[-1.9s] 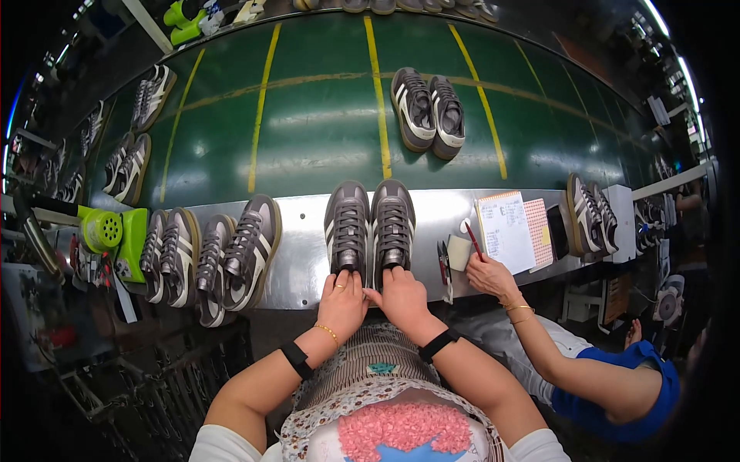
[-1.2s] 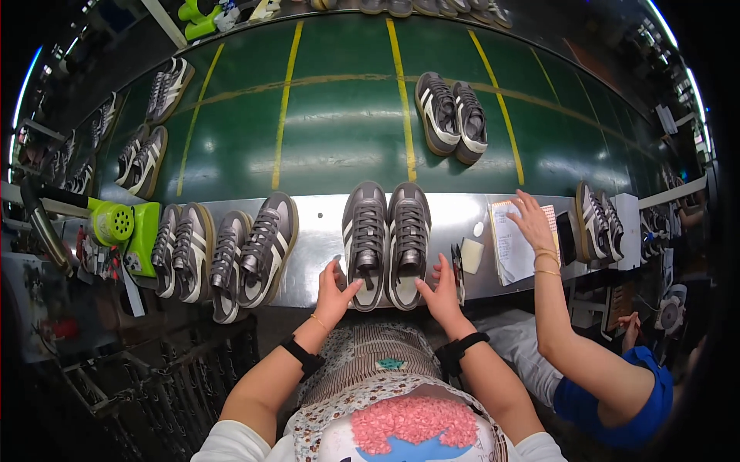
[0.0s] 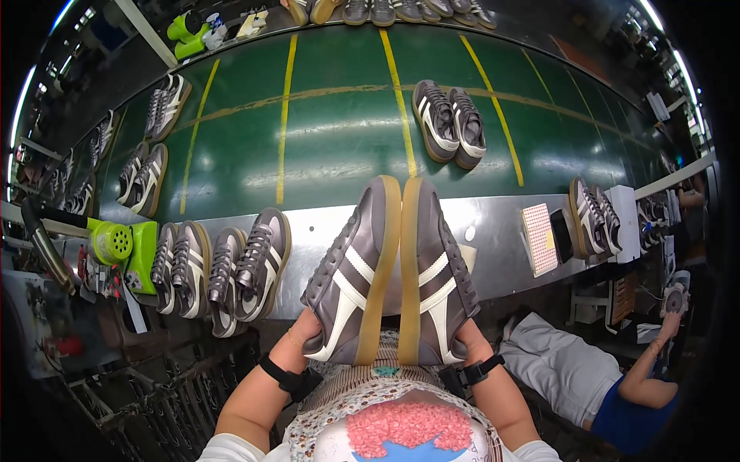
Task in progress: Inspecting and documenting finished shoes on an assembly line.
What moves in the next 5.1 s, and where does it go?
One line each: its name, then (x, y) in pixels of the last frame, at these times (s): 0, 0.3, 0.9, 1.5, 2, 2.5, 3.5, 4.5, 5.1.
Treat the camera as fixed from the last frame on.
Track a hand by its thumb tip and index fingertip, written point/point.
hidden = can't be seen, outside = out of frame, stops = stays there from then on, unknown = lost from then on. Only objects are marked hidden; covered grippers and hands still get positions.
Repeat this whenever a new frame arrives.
grey sneaker with white stripes: (356, 271) (354, 268) (361, 263) (367, 267) (355, 246) (367, 224) (396, 97) stops
grey sneaker with white stripes: (435, 271) (434, 270) (436, 262) (444, 264) (394, 246) (399, 212) (420, 99) stops
grey sneaker with white stripes: (227, 280) (227, 280) (227, 280) (227, 280) (227, 280) (227, 280) (247, 281) (254, 286) (273, 267)
grey sneaker with white stripes: (262, 263) (262, 263) (262, 263) (262, 263) (262, 263) (262, 263) (304, 255) (359, 264) (416, 251)
left hand: (337, 294)/(352, 286) (336, 292)/(353, 287) (347, 301)/(361, 290) (354, 311)/(366, 294) (339, 287)/(335, 260) (281, 328)/(284, 317) (252, 308)/(255, 291) (383, 335)/(390, 321) (266, 288)/(258, 265)
right hand: (434, 309)/(429, 289) (435, 313)/(429, 294) (436, 311)/(425, 293) (428, 314)/(417, 294) (402, 297)/(406, 269) (377, 287)/(380, 269) (324, 282)/(317, 272) (400, 311)/(403, 263) (436, 286)/(435, 245)

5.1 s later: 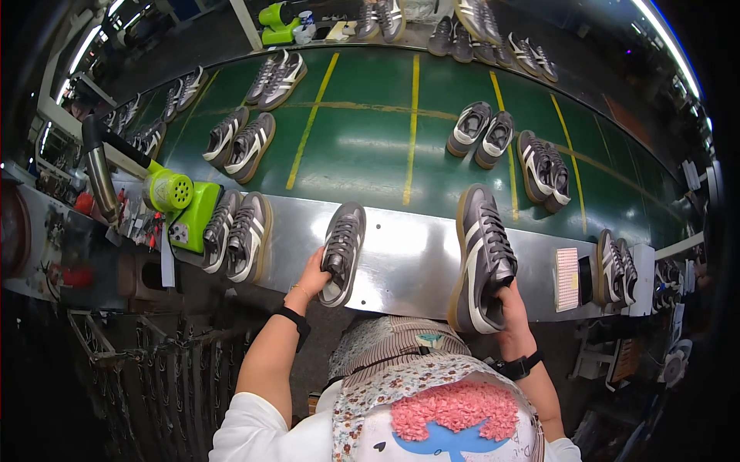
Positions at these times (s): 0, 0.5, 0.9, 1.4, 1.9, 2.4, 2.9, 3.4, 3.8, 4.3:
grey sneaker with white stripes: (341, 253) (399, 244) (406, 239) (423, 219) (398, 253) (402, 255) (407, 256) (380, 255) (373, 265) (379, 265)
grey sneaker with white stripes: (483, 259) (476, 251) (472, 247) (511, 245) (491, 270) (485, 273) (465, 275) (477, 270) (481, 277) (471, 271)
left hand: (323, 273)/(320, 250) (391, 266)/(406, 263) (397, 263)/(414, 260) (331, 233)/(383, 206) (374, 246)/(391, 234) (374, 246)/(395, 243) (389, 253)/(413, 252) (350, 246)/(379, 256) (342, 255)/(372, 269) (347, 255)/(372, 271)
right hand: (493, 292)/(496, 259) (478, 283)/(465, 267) (471, 285)/(456, 268) (561, 288)/(507, 250) (515, 278)/(504, 256) (511, 274)/(494, 256) (477, 277)/(457, 267) (503, 279)/(493, 262) (506, 295)/(497, 278) (499, 294)/(487, 281)

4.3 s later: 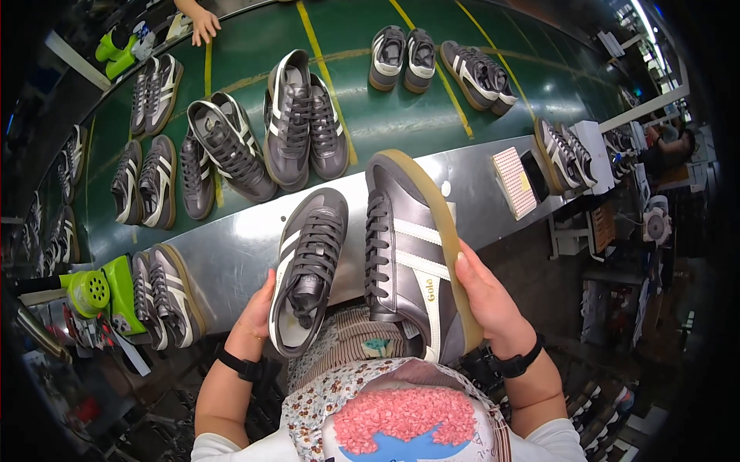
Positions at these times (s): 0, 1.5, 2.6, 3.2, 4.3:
grey sneaker with white stripes: (308, 270) (521, 76) (515, 59) stops
grey sneaker with white stripes: (416, 256) (545, 76) (527, 55) stops
grey sneaker with white stripes: (231, 148) (231, 148) (255, 206) (278, 273) (278, 273)
grey sneaker with white stripes: (288, 120) (288, 120) (326, 210) (313, 255) (313, 255)
grey sneaker with white stripes: (195, 176) (195, 176) (195, 176) (206, 158) (185, 285)
grey sneaker with white stripes: (239, 121) (239, 121) (239, 121) (256, 139) (219, 270)
grey sneaker with white stripes: (277, 136) (277, 136) (277, 136) (310, 138) (343, 230)
grey sneaker with white stripes: (327, 129) (327, 129) (327, 129) (348, 120) (386, 228)
left hand: (272, 267)/(307, 269) (337, 233)/(339, 226) (272, 224)/(266, 225) (239, 115)/(227, 127) (225, 322)/(224, 310)
right hand: (459, 255)/(438, 237) (538, 117)/(544, 97) (312, 198)/(331, 157) (306, 103)/(318, 79) (350, 295)/(333, 284)

